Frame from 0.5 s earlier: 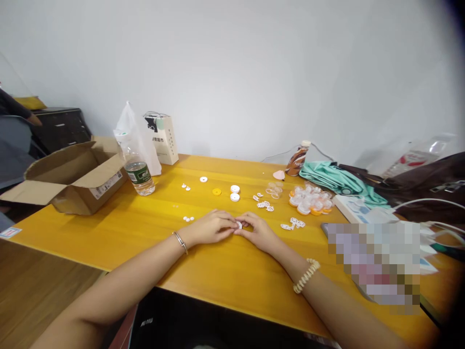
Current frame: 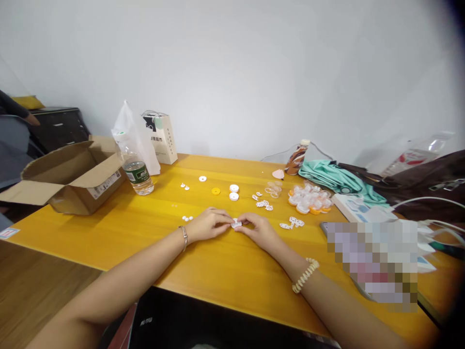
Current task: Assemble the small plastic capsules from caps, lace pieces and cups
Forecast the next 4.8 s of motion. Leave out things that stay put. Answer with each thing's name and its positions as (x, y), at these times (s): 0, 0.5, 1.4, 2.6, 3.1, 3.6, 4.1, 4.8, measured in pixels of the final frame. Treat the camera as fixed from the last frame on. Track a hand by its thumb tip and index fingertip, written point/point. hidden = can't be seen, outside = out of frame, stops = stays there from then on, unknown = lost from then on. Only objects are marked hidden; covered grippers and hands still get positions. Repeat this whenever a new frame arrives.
left hand: (229, 226)/(238, 224) (228, 228)/(237, 227) (204, 228)/(203, 223) (230, 230)/(232, 231) (205, 228)/(204, 221) (213, 222)/(215, 226) (234, 221)/(233, 220) (235, 233)/(233, 227)
right hand: (236, 227)/(236, 223) (236, 227)/(235, 228) (237, 228)/(237, 222) (234, 230)/(229, 222) (234, 234)/(232, 220) (237, 224)/(236, 213) (239, 222)/(234, 222) (237, 228)/(235, 232)

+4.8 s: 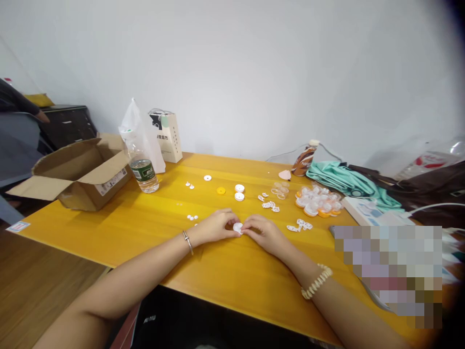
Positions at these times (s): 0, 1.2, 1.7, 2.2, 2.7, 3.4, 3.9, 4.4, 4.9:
white round capsule base: (238, 228) (241, 228) (244, 225) (240, 226) (250, 213) stops
orange round cap: hidden hidden hidden hidden hidden hidden (239, 189) (239, 191) (231, 201)
left hand: (241, 234)/(238, 228) (239, 233)/(247, 225) (243, 224)/(247, 220) (242, 223)/(239, 222) (237, 205)/(242, 198) (231, 194)/(230, 190) (237, 184)/(235, 178) (243, 193)/(244, 187) (232, 197)/(236, 192)
right hand: (244, 229)/(241, 233) (245, 225)/(241, 221) (244, 224)/(245, 218) (242, 231)/(241, 218) (251, 220)/(249, 207) stops

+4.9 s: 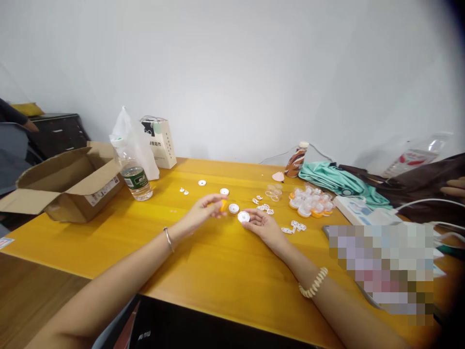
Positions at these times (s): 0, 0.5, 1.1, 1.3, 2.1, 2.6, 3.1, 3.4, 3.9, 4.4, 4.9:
white round capsule base: (243, 217) (246, 215) (242, 223) (242, 223) (239, 228) (238, 230) (236, 235) hidden hidden hidden hidden
orange round cap: (224, 206) (231, 218) (232, 217) (232, 217) (235, 227) (234, 229) (231, 232) (233, 236) (221, 253) stops
white patterned lace piece: hidden hidden hidden hidden hidden hidden (284, 231) (284, 230) (277, 228) (269, 225) (261, 222)
left hand: (225, 202)/(228, 197) (230, 217)/(235, 211) (234, 222)/(236, 210) (234, 222)/(235, 211) (237, 233)/(240, 222) (236, 235)/(238, 225) (232, 240)/(238, 231) (236, 244)/(242, 234) (246, 219)/(247, 214) (262, 215)/(259, 218) (246, 229)/(241, 227)
right hand: (242, 223)/(243, 212) (243, 221)/(247, 211) (238, 229)/(245, 221) (237, 229)/(245, 221) (236, 233)/(238, 228) (235, 236)/(239, 228) (244, 234)/(246, 222) (282, 230)/(284, 222) (275, 219)/(275, 221) (274, 206)/(273, 207) (258, 217)/(259, 218)

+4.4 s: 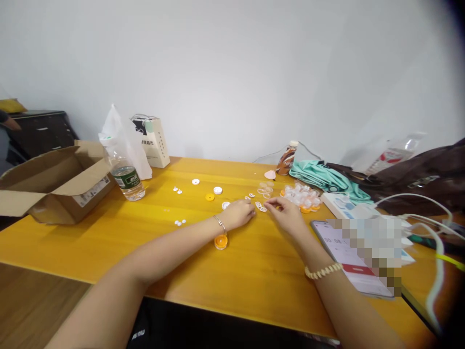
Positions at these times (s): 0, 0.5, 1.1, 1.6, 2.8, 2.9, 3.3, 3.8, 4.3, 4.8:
white patterned lace piece: (260, 221) (253, 219) (246, 220) (240, 214) stops
left hand: (254, 212)/(251, 215) (238, 226)/(234, 224) (234, 213)/(231, 220) (239, 215)/(240, 213) (237, 216)/(243, 213) (237, 217)/(243, 214) (238, 218)/(243, 215) (243, 218)/(239, 217) stops
right hand: (265, 203)/(264, 204) (249, 213)/(251, 215) (246, 217)/(245, 217) (242, 219)/(241, 219) (243, 217)/(247, 210) (243, 217)/(247, 209) (242, 218)/(247, 212) (242, 218)/(248, 213) (241, 217)/(243, 217) (244, 213)/(243, 216)

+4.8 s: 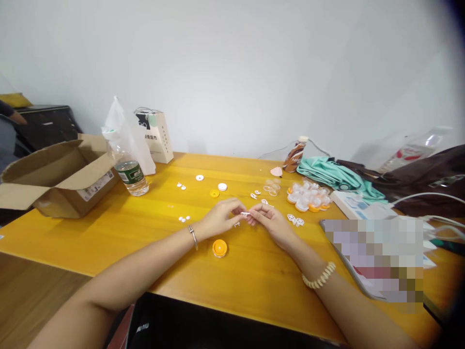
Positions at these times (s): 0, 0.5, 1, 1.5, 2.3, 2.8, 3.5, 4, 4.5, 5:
orange round cap: (219, 248) (219, 248) (219, 248) (219, 248) (219, 248) (219, 248) (221, 247) (222, 246) (223, 246) (230, 241)
white patterned lace piece: (246, 213) (251, 206) (245, 215) (244, 215) (243, 214) (233, 211) (222, 241) (222, 236) (224, 239) (227, 237)
left hand: (247, 216)/(247, 215) (238, 225)/(239, 223) (242, 212)/(247, 212) (246, 217)/(252, 213) (247, 218)/(252, 203) (234, 217)/(236, 214) (220, 246)/(221, 244) (219, 239)/(220, 240) (221, 242)/(221, 245) (223, 240)/(223, 243)
right hand: (251, 211)/(250, 214) (254, 208)/(257, 207) (247, 217)/(246, 213) (248, 218)/(247, 212) (249, 216)/(253, 206) (238, 230)/(244, 214) unknown

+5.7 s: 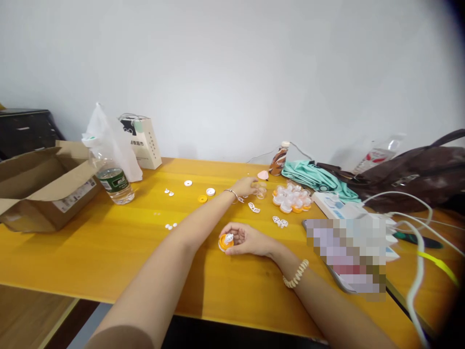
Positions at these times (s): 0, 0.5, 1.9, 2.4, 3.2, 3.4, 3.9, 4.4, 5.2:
orange round cap: (226, 243) (225, 231) (223, 229) stops
white patterned lace piece: (228, 238) (223, 225) (220, 223) (219, 225) (218, 222) (219, 219) (219, 224) (220, 215) (220, 218)
clear plastic cup: (259, 185) (233, 193) (219, 220) (217, 224) (217, 221) (218, 217) (218, 223) (219, 214) (219, 216)
left hand: (258, 191)/(259, 182) (237, 192)/(237, 184) (220, 221)/(226, 214) (218, 226)/(224, 218) (217, 221)/(224, 219) (216, 222)/(226, 212) (218, 221)/(218, 222) (217, 217)/(224, 210) (217, 218)/(226, 211)
right hand: (229, 255)/(223, 237) (224, 237)/(220, 228) (219, 234)/(217, 231) (219, 234)/(216, 226) (219, 230)/(216, 225) (222, 226)/(219, 229) (217, 232)/(215, 227) stops

